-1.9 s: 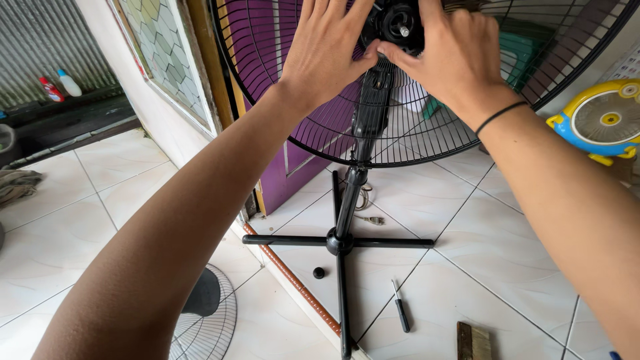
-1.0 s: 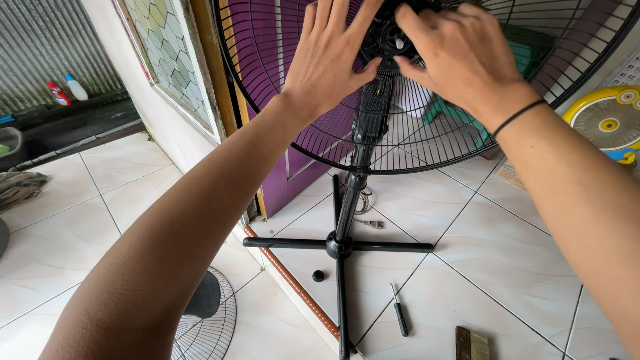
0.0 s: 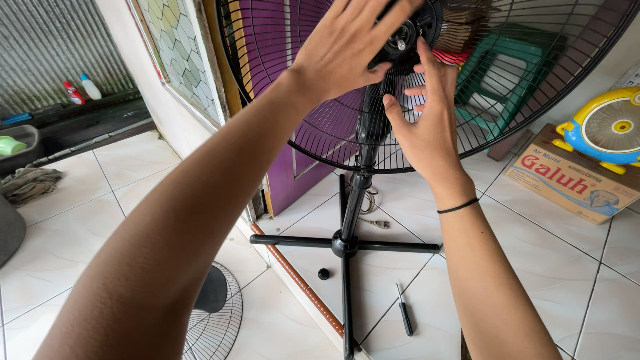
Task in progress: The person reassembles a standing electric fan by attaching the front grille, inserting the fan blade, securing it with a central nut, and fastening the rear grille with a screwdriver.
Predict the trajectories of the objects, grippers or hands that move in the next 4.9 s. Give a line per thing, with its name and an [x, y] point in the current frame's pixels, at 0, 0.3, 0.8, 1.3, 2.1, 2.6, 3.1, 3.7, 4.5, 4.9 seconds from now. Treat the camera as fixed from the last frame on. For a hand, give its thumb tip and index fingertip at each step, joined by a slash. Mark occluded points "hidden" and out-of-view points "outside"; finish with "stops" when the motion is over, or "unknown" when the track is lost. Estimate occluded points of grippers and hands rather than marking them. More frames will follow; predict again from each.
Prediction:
left hand: [383, 62]/outside [379, 62]/[410, 19] [371, 62]/[403, 20] [362, 61]/[378, 16] [378, 63]/[404, 17] [382, 70]/[406, 14] [367, 67]/[403, 7] [354, 66]/outside [364, 72]/[378, 4] [369, 81]/[383, 6]
right hand: [384, 102]/[422, 41] [376, 104]/[416, 44] [375, 105]/[415, 45] [377, 107]/[416, 47] [378, 109]/[416, 49] [377, 109]/[415, 50] [383, 101]/[418, 45] [379, 43]/[426, 46] [389, 58]/[418, 21] [390, 63]/[422, 5]

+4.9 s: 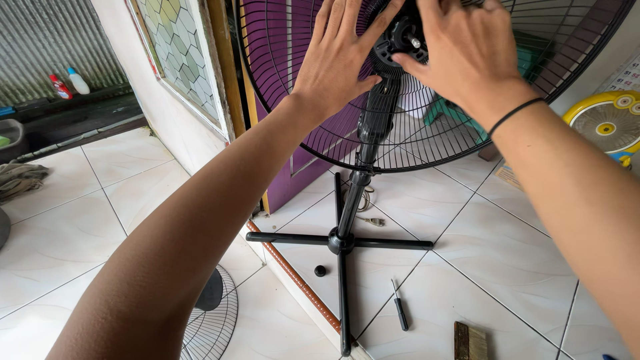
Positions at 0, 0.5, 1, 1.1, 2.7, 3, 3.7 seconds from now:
left hand: [377, 77]/outside [380, 73]/outside [377, 72]/outside [378, 72]/outside [379, 77]/[381, 3] [382, 80]/[378, 1] [392, 83]/outside
right hand: [400, 59]/outside [394, 44]/[435, 20] [390, 38]/[426, 17] [393, 47]/[431, 2] unknown

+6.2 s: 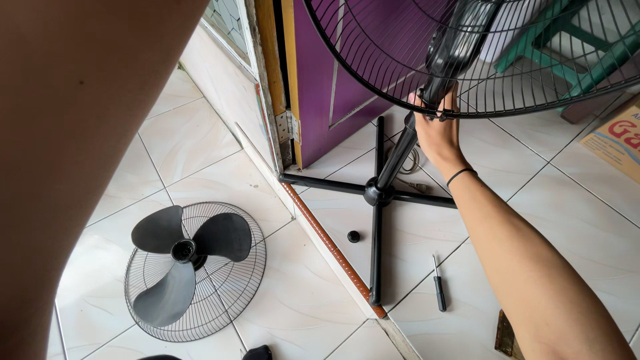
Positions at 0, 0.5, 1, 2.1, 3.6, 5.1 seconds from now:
black standing fan with rear grille: [448, 58] [448, 58] [500, 59] stops
black three-blade fan propeller: [184, 251] [184, 251] [184, 251] [183, 251] [322, 171] outside
right hand: [412, 96]/[426, 88] [413, 97]/[427, 91] [400, 161]/[410, 140] [208, 264]/[199, 234] [346, 181]/[343, 119] outside

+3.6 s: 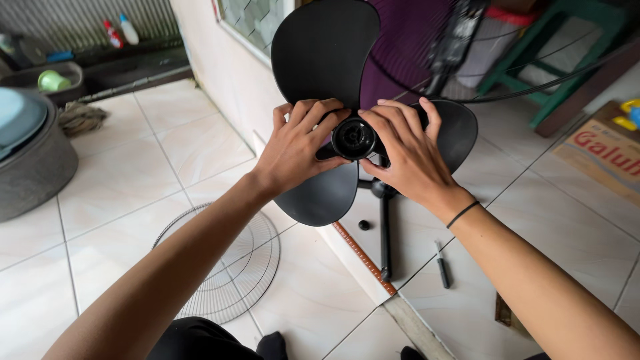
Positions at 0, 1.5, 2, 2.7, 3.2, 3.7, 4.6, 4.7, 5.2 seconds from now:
black three-blade fan propeller: [353, 138] outside outside outside outside stops
left hand: [347, 164]/[346, 113] [473, 29]/outside [476, 25]/outside [488, 13]/outside [428, 47]/outside [365, 144]/[365, 114] [348, 226]/[347, 209] [349, 227]/[349, 211] [353, 227]/[353, 212]
right hand: [362, 163]/[362, 114] [499, 31]/outside [497, 30]/outside [514, 29]/outside [410, 149]/[426, 106] [396, 180]/[400, 161] [365, 236]/[366, 225] [365, 237]/[367, 227] [369, 236]/[372, 227]

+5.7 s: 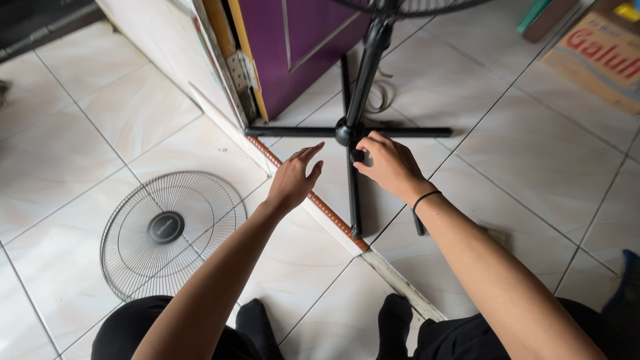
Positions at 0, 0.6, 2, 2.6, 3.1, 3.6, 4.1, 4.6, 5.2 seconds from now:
small black blade cap nut: [358, 156] outside hidden hidden hidden hidden hidden hidden hidden
left hand: [320, 163]/[321, 142] [372, 41]/outside outside outside outside outside outside outside outside
right hand: [357, 165]/[362, 153] [445, 20]/outside outside outside outside outside outside outside outside

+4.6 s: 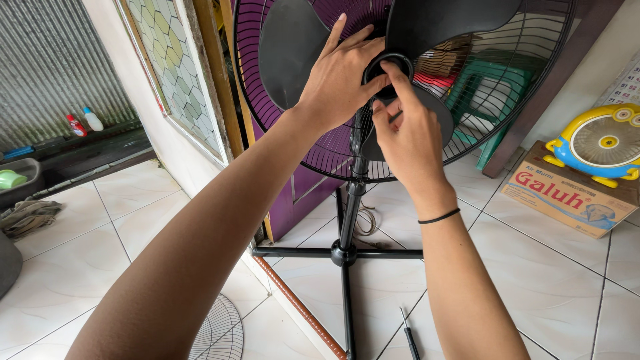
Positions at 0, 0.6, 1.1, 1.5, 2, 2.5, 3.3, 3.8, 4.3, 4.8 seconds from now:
left hand: [387, 76]/[384, 41] [389, 75]/[389, 40] [387, 79]/[390, 41] [385, 78]/[386, 40] [384, 77]/[384, 37] [384, 71]/[385, 38] [386, 70]/[389, 33] [370, 97]/[373, 15] [375, 92]/[409, 26] [375, 93]/[407, 30]
right hand: [375, 106]/[388, 63] [376, 103]/[398, 65] [376, 106]/[399, 65] [374, 107]/[399, 63] [371, 109]/[401, 59] [368, 111]/[391, 58] [392, 82]/[410, 58] [381, 83]/[399, 61] [389, 84]/[404, 57] [382, 80]/[395, 58]

